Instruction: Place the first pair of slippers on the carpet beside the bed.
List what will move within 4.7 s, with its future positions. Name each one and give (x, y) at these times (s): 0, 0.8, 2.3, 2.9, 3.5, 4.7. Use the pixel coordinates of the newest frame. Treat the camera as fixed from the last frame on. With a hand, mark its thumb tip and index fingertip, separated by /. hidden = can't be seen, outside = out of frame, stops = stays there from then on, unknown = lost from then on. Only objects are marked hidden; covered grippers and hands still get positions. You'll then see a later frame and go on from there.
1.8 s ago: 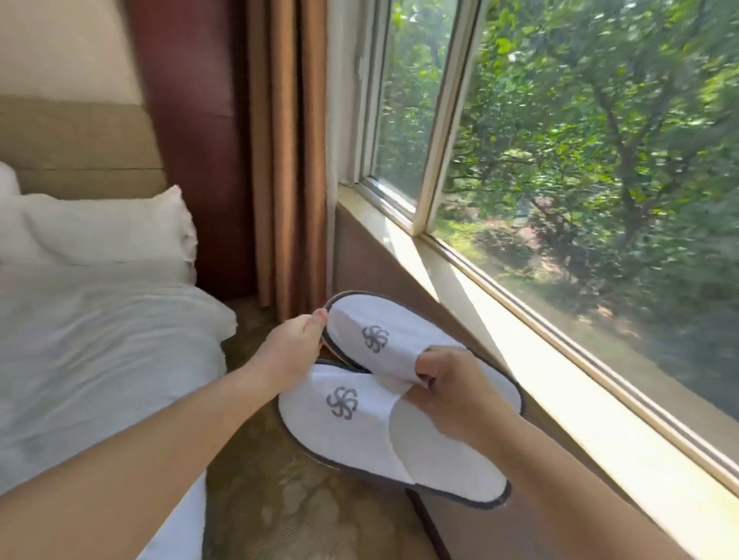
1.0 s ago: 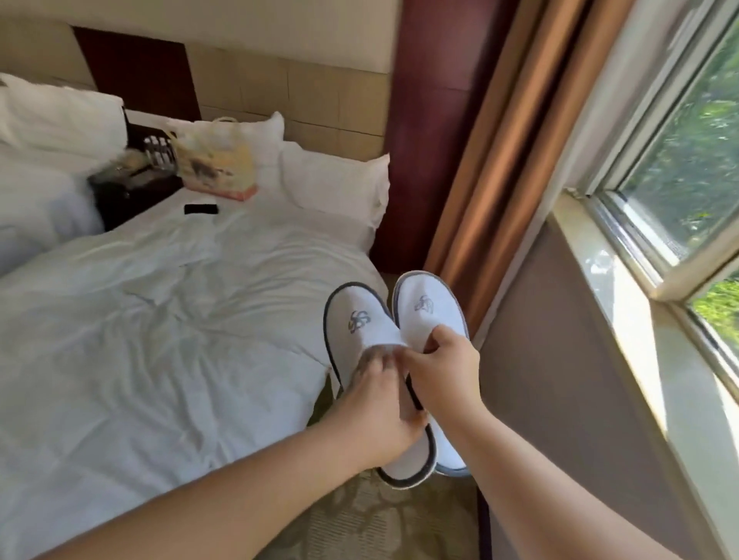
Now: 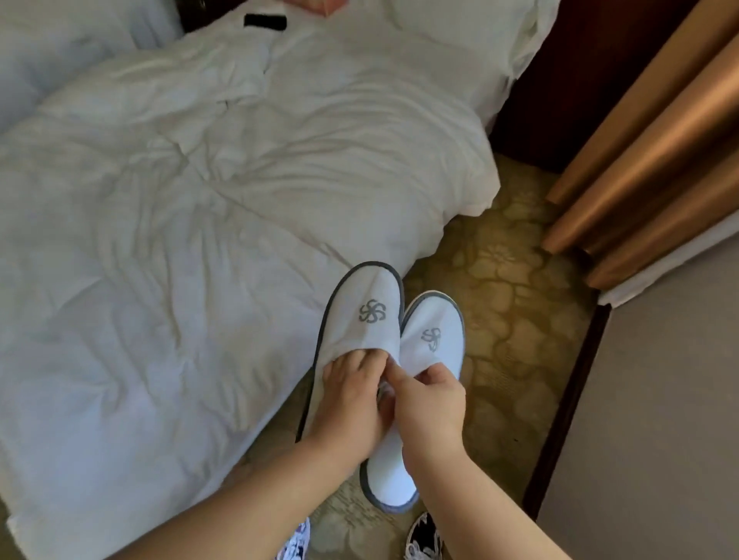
white slipper with dark trim: (352, 352) (348, 398) stops
white slipper with dark trim: (416, 393) (345, 441) (332, 427) stops
left hand: (387, 400)/(388, 378) (352, 414)/(354, 417) (338, 409)/(340, 403) (338, 410)/(339, 406) (331, 355)/(321, 370) (335, 357)/(321, 369)
right hand: (384, 361)/(410, 386) (349, 432)/(343, 423) (343, 417)/(339, 414) (344, 415)/(338, 407) (385, 392)/(393, 399) (385, 395)/(391, 402)

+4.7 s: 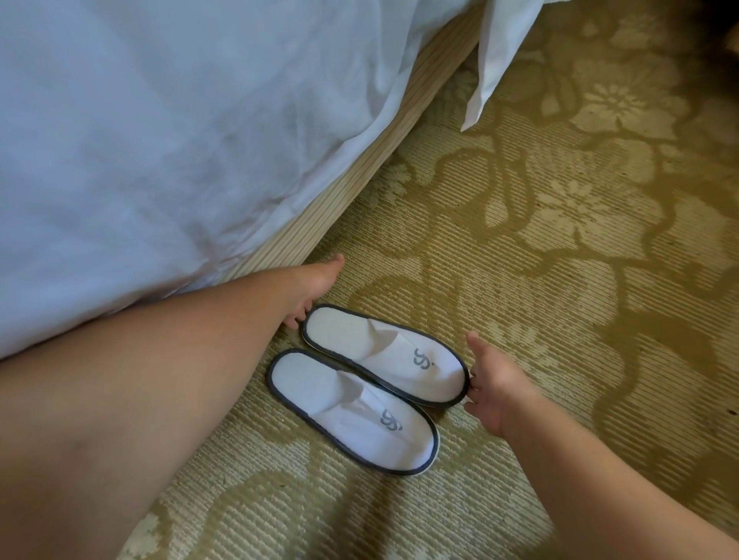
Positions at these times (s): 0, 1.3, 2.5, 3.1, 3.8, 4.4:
left hand: (350, 253)/(316, 292) (350, 249)/(319, 285) (330, 300)/(287, 325) (328, 294)/(289, 322) (330, 288)/(301, 313) (328, 296)/(292, 327)
right hand: (468, 332)/(469, 352) (462, 351)/(456, 374) (452, 393)/(453, 419) (446, 400)/(437, 434) (448, 400)/(441, 435) (455, 396)/(447, 431)

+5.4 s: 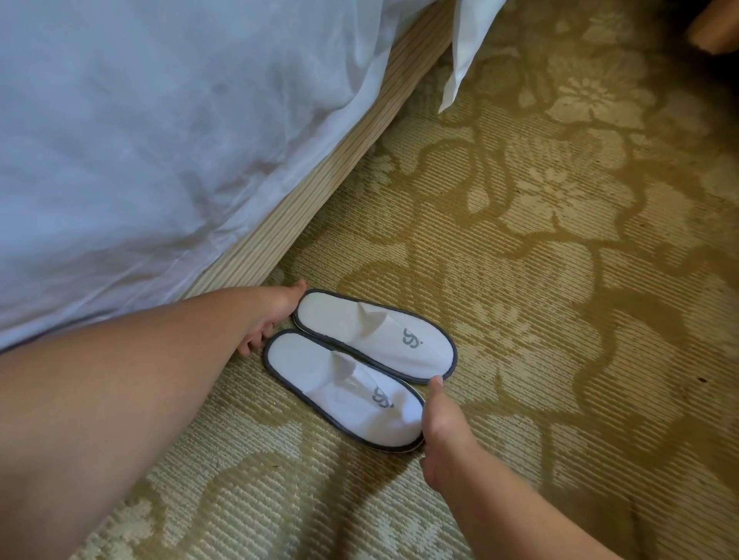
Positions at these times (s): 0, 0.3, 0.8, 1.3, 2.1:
left hand: (310, 280)/(274, 316) (311, 281)/(272, 321) (320, 263)/(284, 296) (333, 242)/(303, 271) (334, 245)/(307, 269)
right hand: (436, 378)/(423, 408) (435, 374)/(422, 406) (452, 340)/(439, 371) (462, 313)/(447, 347) (456, 316)/(440, 346)

